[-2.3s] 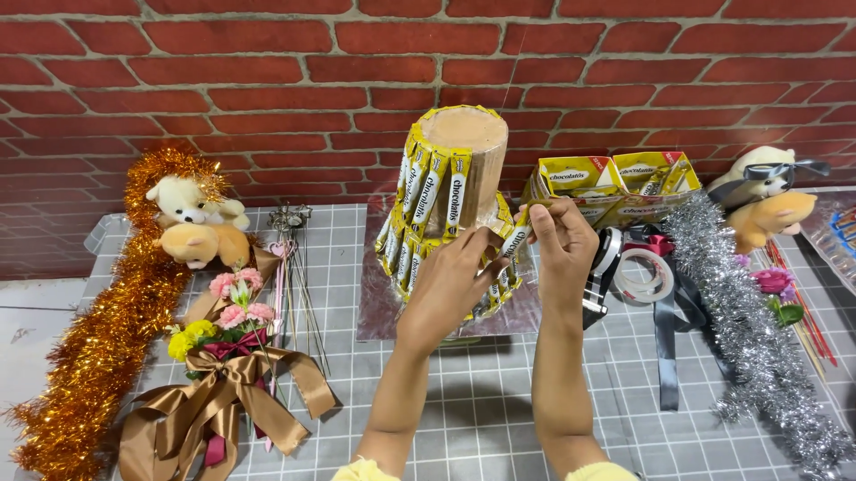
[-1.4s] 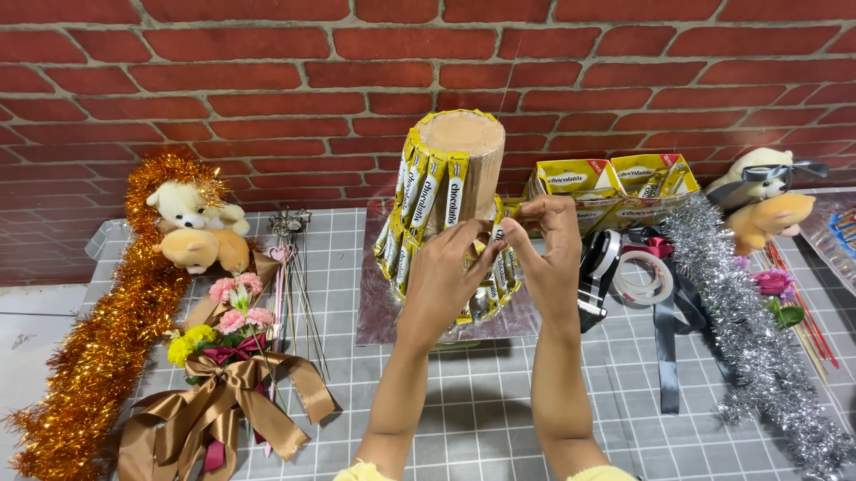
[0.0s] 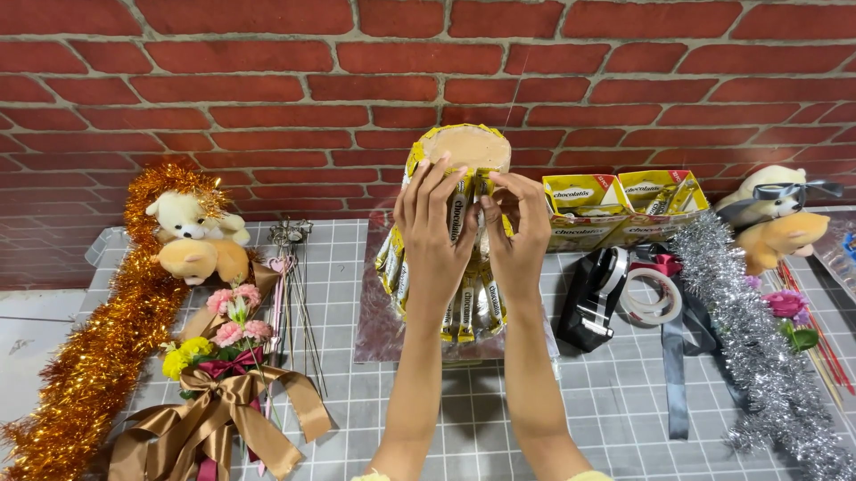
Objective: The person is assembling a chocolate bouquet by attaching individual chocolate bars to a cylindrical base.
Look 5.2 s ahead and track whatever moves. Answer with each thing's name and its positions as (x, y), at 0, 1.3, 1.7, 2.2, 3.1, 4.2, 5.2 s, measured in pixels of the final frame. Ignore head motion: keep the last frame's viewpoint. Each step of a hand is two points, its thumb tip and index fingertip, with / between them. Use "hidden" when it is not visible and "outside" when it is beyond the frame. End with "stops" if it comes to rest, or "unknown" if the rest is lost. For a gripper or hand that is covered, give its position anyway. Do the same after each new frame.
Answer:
right hand: (491, 193)/(496, 172) (492, 195)/(478, 162) (488, 193)/(478, 164) (497, 188)/(481, 169) (600, 280)/(598, 283) (612, 325)/(607, 335) (622, 340)/(621, 342)

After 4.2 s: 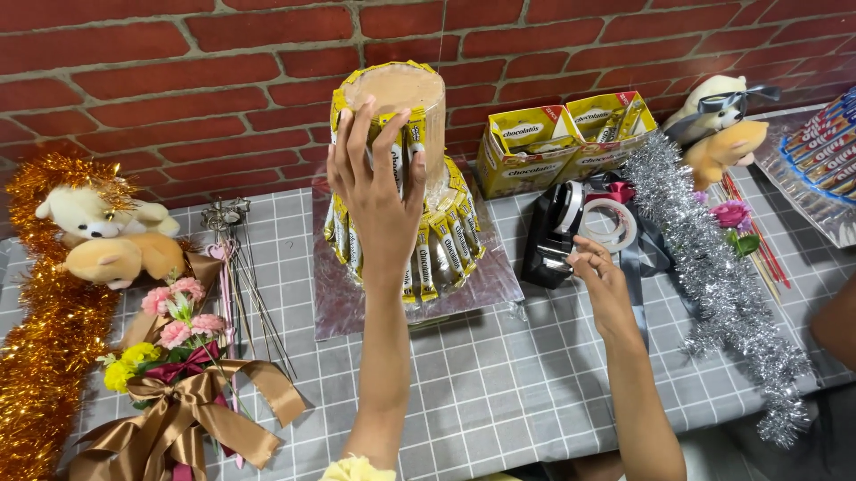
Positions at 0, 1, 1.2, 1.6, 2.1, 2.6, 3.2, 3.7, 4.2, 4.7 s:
piece of clear tape: hidden (588, 265) (576, 215) (445, 107) (421, 99) (413, 99) hidden hidden hidden hidden
right hand: (573, 258)/(570, 269) (584, 272)/(584, 274) (574, 226)/(573, 226) (451, 124)/(448, 127) (424, 104)/(421, 109) (417, 104)/(420, 101) (417, 100)/(413, 102) (424, 114)/(405, 94) (422, 117)/(402, 97) (491, 141)/(479, 106)

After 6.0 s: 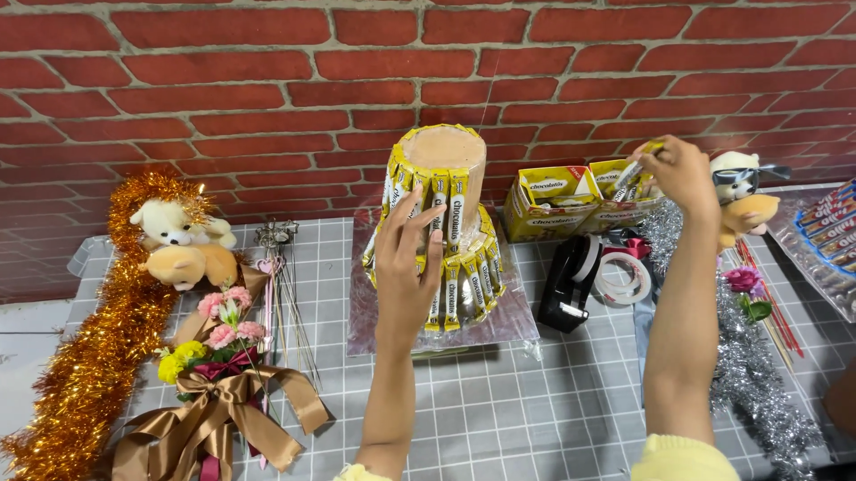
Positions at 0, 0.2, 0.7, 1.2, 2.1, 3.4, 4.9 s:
yellow and white chocolate bar: (634, 168) (652, 157) (631, 173) (606, 198) (496, 271) (470, 265) (471, 270)
left hand: (438, 233)/(440, 210) (446, 239)/(451, 218) (448, 241)/(453, 220) (449, 242)/(458, 220) (488, 295)/(486, 272) (459, 264)/(447, 260) (480, 276)/(469, 272)
right hand: (638, 156)/(639, 159) (663, 142)/(664, 144) (641, 158)/(654, 153) (600, 206)/(600, 196) (527, 247)/(524, 245) (515, 279)/(513, 255) (486, 285)/(485, 273)

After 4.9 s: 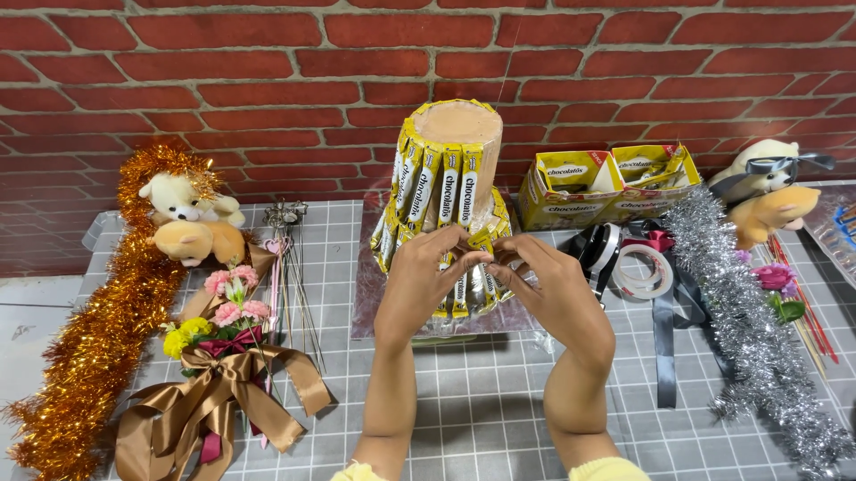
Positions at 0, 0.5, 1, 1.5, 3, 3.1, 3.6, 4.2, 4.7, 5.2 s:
yellow and white chocolate bar: (481, 249) (484, 247) (487, 247) (489, 246) (492, 240) (492, 240) (490, 243) (503, 247) (520, 251) (525, 255)
left hand: (491, 254)/(479, 250) (494, 254)/(479, 249) (493, 254)/(479, 254) (489, 256)/(487, 248) (491, 259)/(493, 247) (495, 261)/(494, 246) (497, 272)/(492, 253) (510, 270)/(497, 254) (511, 282)/(505, 266) (512, 290)/(510, 273)
right hand: (497, 265)/(495, 252) (496, 264)/(500, 251) (497, 264)/(499, 254) (497, 264)/(499, 251) (510, 242)/(511, 243) (513, 240)/(512, 244) (500, 244)/(502, 236) (516, 226)/(512, 231) (538, 217)/(532, 217) (547, 218)/(543, 218)

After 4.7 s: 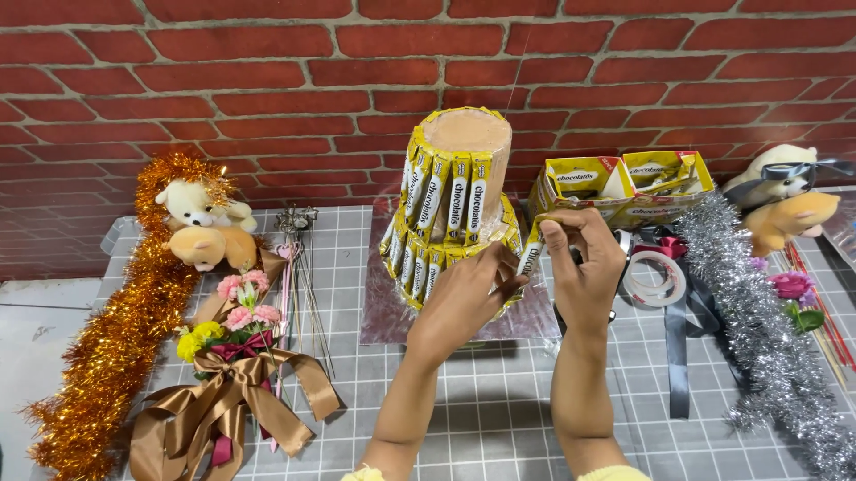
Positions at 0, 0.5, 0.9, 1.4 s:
right hand: (550, 217)/(543, 217) (559, 218)/(555, 219) (570, 219)/(558, 197) (541, 229)/(551, 220)

